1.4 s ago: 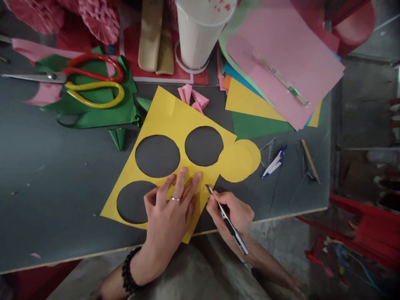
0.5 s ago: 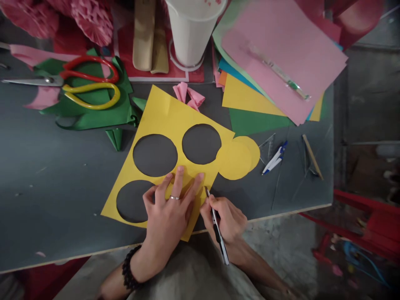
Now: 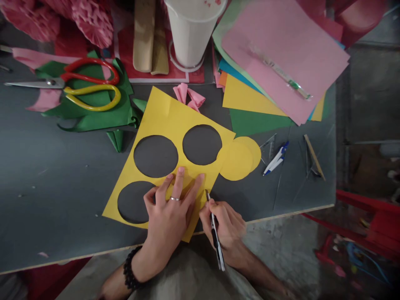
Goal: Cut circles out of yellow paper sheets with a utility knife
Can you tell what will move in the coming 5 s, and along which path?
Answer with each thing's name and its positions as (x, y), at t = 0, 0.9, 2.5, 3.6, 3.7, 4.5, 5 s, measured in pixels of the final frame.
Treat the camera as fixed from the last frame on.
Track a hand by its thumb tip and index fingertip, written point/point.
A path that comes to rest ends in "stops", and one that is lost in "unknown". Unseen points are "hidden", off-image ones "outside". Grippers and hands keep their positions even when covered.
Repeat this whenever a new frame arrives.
yellow paper sheet with circular holes: (176, 170) (176, 169) (177, 170) (181, 187) (181, 187) (157, 205) (140, 217)
silver and black utility knife: (216, 231) (203, 239) (219, 259) (235, 224) (237, 226) (235, 234) (207, 224)
left hand: (189, 198)/(203, 178) (189, 199)/(203, 179) (190, 200)/(200, 181) (163, 220)/(165, 202) (163, 220)/(165, 203) unknown
right hand: (209, 206)/(208, 213) (205, 211)/(203, 224) (207, 226)/(207, 228) (219, 209)/(215, 200) (219, 212)/(220, 200) (221, 221)/(227, 213) (198, 217)/(194, 211)

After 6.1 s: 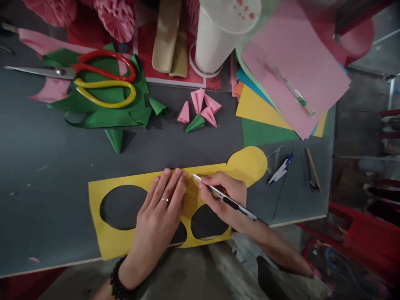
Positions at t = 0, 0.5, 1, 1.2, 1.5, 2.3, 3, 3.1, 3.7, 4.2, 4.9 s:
silver and black utility knife: (225, 198) (221, 198) (220, 200) (220, 201) (221, 202) (222, 207) (225, 211) (226, 213) (227, 219) (223, 224) (220, 230)
left hand: (178, 198)/(187, 178) (178, 197)/(184, 175) (178, 197)/(188, 176) (178, 197)/(188, 177) (177, 197)/(188, 177) (178, 198)/(190, 178) (180, 200)/(193, 179) stops
right hand: (202, 186)/(204, 188) (201, 186)/(201, 189) (201, 185)/(202, 190) (202, 186)/(203, 192) (203, 187)/(205, 192) (204, 190)/(207, 195) (207, 194)/(211, 200) (207, 195)/(211, 201) (210, 201)/(211, 206) (209, 203)/(210, 209) (209, 206)/(209, 212)

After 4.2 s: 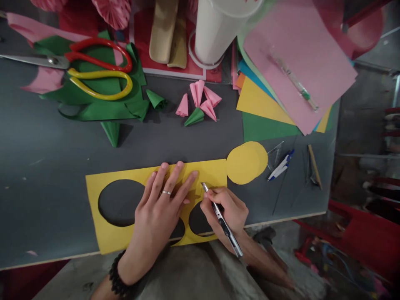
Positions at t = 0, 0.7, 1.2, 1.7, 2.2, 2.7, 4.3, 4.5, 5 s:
yellow paper sheet with circular holes: (160, 205) (160, 205) (160, 205) (161, 204) (161, 205) hidden (157, 202) (163, 222) (184, 210)
silver and black utility knife: (222, 220) (219, 226) (213, 230) (206, 236) (199, 242) (190, 248) (203, 237) (211, 248) (278, 259)
right hand: (208, 199)/(209, 204) (208, 202)/(207, 207) (206, 204)/(206, 212) (202, 209)/(202, 218) (199, 212)/(198, 225) (194, 217)/(193, 232) (197, 241)/(198, 244) (208, 249)/(201, 247) (260, 232)/(257, 241)

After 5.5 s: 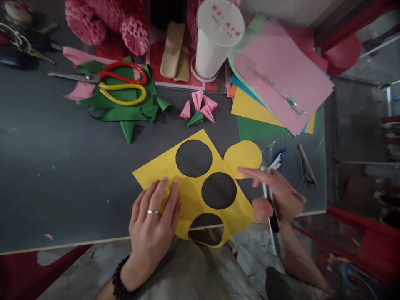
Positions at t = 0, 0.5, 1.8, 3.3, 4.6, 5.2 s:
silver and black utility knife: (271, 210) (215, 182) (215, 186) (220, 194) (223, 209) (219, 222)
left hand: (176, 204)/(180, 185) (183, 201)/(181, 181) (182, 200)/(183, 182) (183, 201)/(187, 182) (178, 198)/(192, 182) (177, 198)/(192, 181)
right hand: (256, 200)/(246, 171) (193, 177)/(193, 178) (191, 179)/(195, 186) (199, 184)/(203, 189) (205, 194)/(205, 198) (206, 202)/(205, 205)

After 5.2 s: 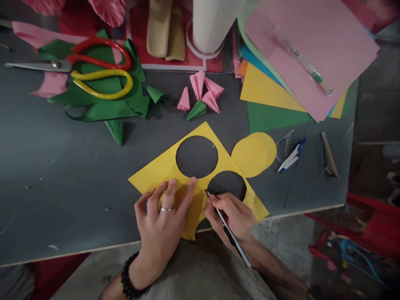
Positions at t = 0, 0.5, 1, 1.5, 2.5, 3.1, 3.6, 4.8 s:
yellow paper sheet with circular holes: (198, 189) (198, 189) (199, 188) (200, 189) (185, 192) (185, 191) (185, 191) (185, 194)
silver and black utility knife: (228, 229) (225, 241) (216, 250) (212, 259) (219, 248) (213, 248) (204, 252) (218, 236)
left hand: (181, 201)/(195, 184) (180, 200)/(196, 184) (178, 200)/(196, 185) (180, 201)/(196, 184) (182, 210)/(194, 190) (185, 210)/(195, 190) (190, 214)/(200, 192) (184, 216)/(182, 194)
right hand: (212, 206)/(212, 211) (212, 213)/(209, 221) (209, 219)/(208, 229) (205, 223)/(207, 235) (202, 216)/(204, 220) (201, 215)/(201, 224) (200, 217)/(200, 233) (205, 214)/(203, 206)

